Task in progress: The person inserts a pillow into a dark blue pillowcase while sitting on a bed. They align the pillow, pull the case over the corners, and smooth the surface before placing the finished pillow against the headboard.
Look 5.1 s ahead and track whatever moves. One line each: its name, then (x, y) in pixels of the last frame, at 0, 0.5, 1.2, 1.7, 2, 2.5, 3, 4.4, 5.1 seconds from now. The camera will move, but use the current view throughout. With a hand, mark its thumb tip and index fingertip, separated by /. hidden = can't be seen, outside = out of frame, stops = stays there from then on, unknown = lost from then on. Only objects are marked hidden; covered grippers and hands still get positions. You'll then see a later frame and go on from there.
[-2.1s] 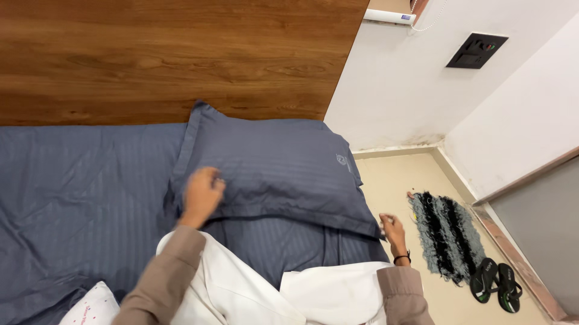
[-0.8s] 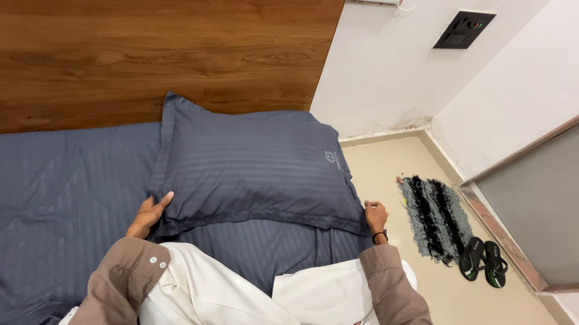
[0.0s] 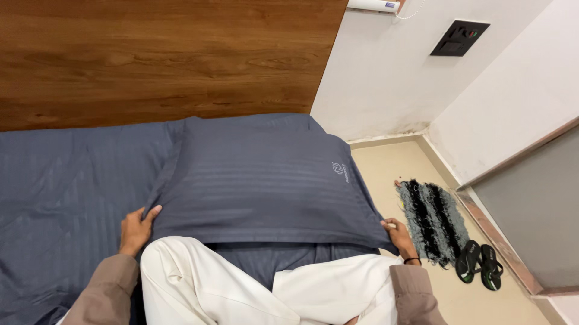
pillow in dark blue pillowcase: (267, 185) (264, 180) (270, 175) (264, 180) (261, 178) (260, 176) (264, 178) (263, 178) (260, 173)
left hand: (158, 207)/(154, 210) (161, 191)/(148, 178) (336, 164)/(336, 153) (346, 166)/(344, 166) (354, 169)/(348, 164) (353, 166)/(354, 164) (358, 165)/(351, 158) (349, 150)/(359, 139) (351, 141)/(343, 137)
right hand: (379, 218)/(379, 220) (372, 204)/(371, 196) (358, 179)/(361, 178) (362, 198)/(364, 194) (357, 209)/(358, 201) (361, 210)/(362, 205) (362, 203)/(366, 202) (363, 202)/(367, 211) (361, 224)/(361, 219)

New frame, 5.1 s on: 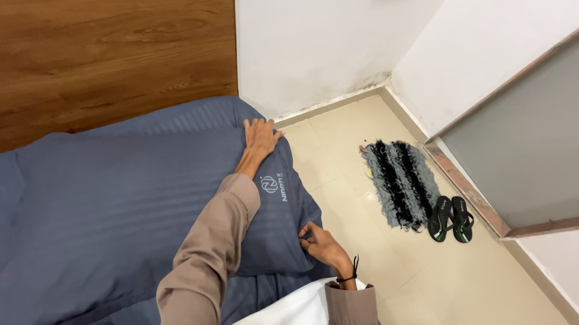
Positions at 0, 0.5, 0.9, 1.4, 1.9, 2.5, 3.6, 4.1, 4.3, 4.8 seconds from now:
pillow in dark blue pillowcase: (158, 204) (154, 205) (150, 221) (147, 209) (149, 215) (163, 211) (127, 247) (164, 217) (166, 212) (167, 221)
left hand: (282, 133)/(272, 128) (282, 123)/(279, 119) (225, 232)/(217, 194) (156, 220)/(134, 179) (101, 239)/(64, 194) (16, 285)/(22, 283) outside (164, 188)/(155, 162) (143, 182)/(111, 155) (55, 224)/(11, 202)
right hand: (303, 243)/(302, 237) (304, 247)/(301, 241) (295, 216)/(296, 207) (179, 200)/(190, 160) (204, 196)/(214, 162) (301, 219)/(320, 216) (240, 207)/(242, 184) (163, 199)/(163, 167) (191, 184)/(211, 151) (261, 199)/(278, 178)

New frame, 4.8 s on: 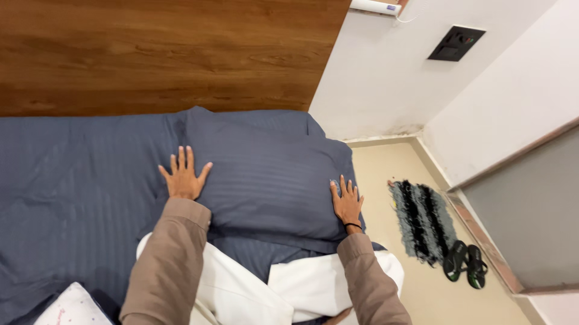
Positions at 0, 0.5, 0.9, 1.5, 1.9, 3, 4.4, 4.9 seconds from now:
left hand: (211, 165)/(191, 145) (268, 208)/(276, 176) (204, 203)/(199, 162) (203, 157)/(199, 138) (269, 159)/(263, 139) (257, 165)/(241, 141) (233, 222)/(254, 191) (221, 200)/(219, 166)
right hand: (331, 186)/(343, 176) (285, 195)/(294, 168) (292, 201)/(300, 174) (307, 168)/(318, 151) (275, 164)/(279, 145) (297, 175)/(307, 156) (286, 206)/(294, 179) (317, 203)/(331, 182)

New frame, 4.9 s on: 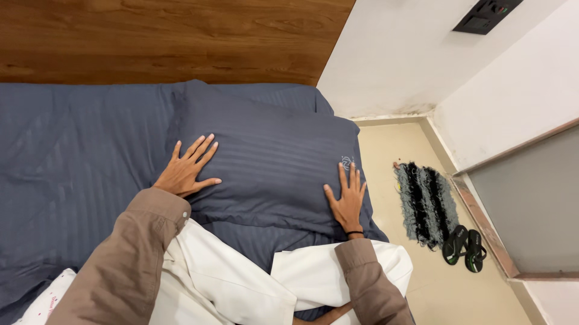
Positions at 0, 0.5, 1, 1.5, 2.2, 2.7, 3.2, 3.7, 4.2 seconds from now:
left hand: (219, 183)/(216, 145) (220, 167)/(209, 142) (293, 135)/(289, 117) (276, 142)/(267, 118) (237, 135)/(221, 111) (224, 137)/(204, 114) (215, 135)/(196, 115) (215, 139)/(198, 117) (218, 135)/(200, 114)
right hand: (325, 187)/(341, 165) (328, 185)/(345, 164) (298, 142)/(306, 121) (303, 146)/(311, 126) (320, 146)/(330, 129) (324, 151)/(334, 135) (303, 136)/(317, 112) (230, 149)/(236, 122) (274, 147)/(284, 125)

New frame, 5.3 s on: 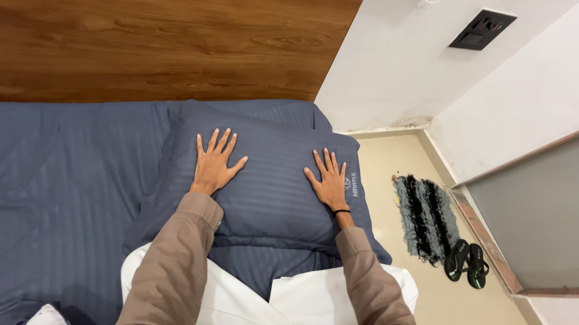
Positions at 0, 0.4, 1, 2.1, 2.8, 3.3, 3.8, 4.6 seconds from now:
left hand: (245, 160)/(234, 135) (241, 165)/(230, 138) (218, 185)/(204, 155) (296, 180)/(293, 155) (239, 164)/(226, 139) (237, 164)/(224, 139) (240, 164)/(226, 139) (228, 164)/(214, 138)
right hand: (306, 171)/(315, 152) (313, 175)/(318, 156) (345, 206)/(353, 189) (301, 181)/(308, 159) (328, 183)/(338, 166) (282, 155)/(299, 126) (260, 173)/(271, 148) (320, 180)/(331, 161)

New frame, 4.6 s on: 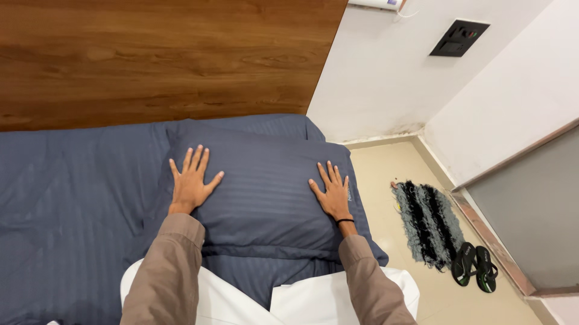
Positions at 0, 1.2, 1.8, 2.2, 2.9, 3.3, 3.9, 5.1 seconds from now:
pillow in dark blue pillowcase: (258, 192) (265, 195) (263, 193) (264, 193) (264, 190) (263, 190) (253, 143) (225, 91)
left hand: (220, 173)/(204, 149) (227, 169)/(220, 149) (203, 176)/(186, 157) (199, 173)/(167, 164) (196, 167)/(169, 179) (195, 170)/(178, 178) (177, 130)/(162, 123) (158, 167)/(153, 156)
right hand: (310, 182)/(319, 163) (318, 183)/(325, 165) (328, 194)/(338, 177) (333, 194)/(346, 180) (340, 192)/(353, 190) (341, 191)/(346, 196) (344, 149)/(343, 147) (276, 179)/(284, 161)

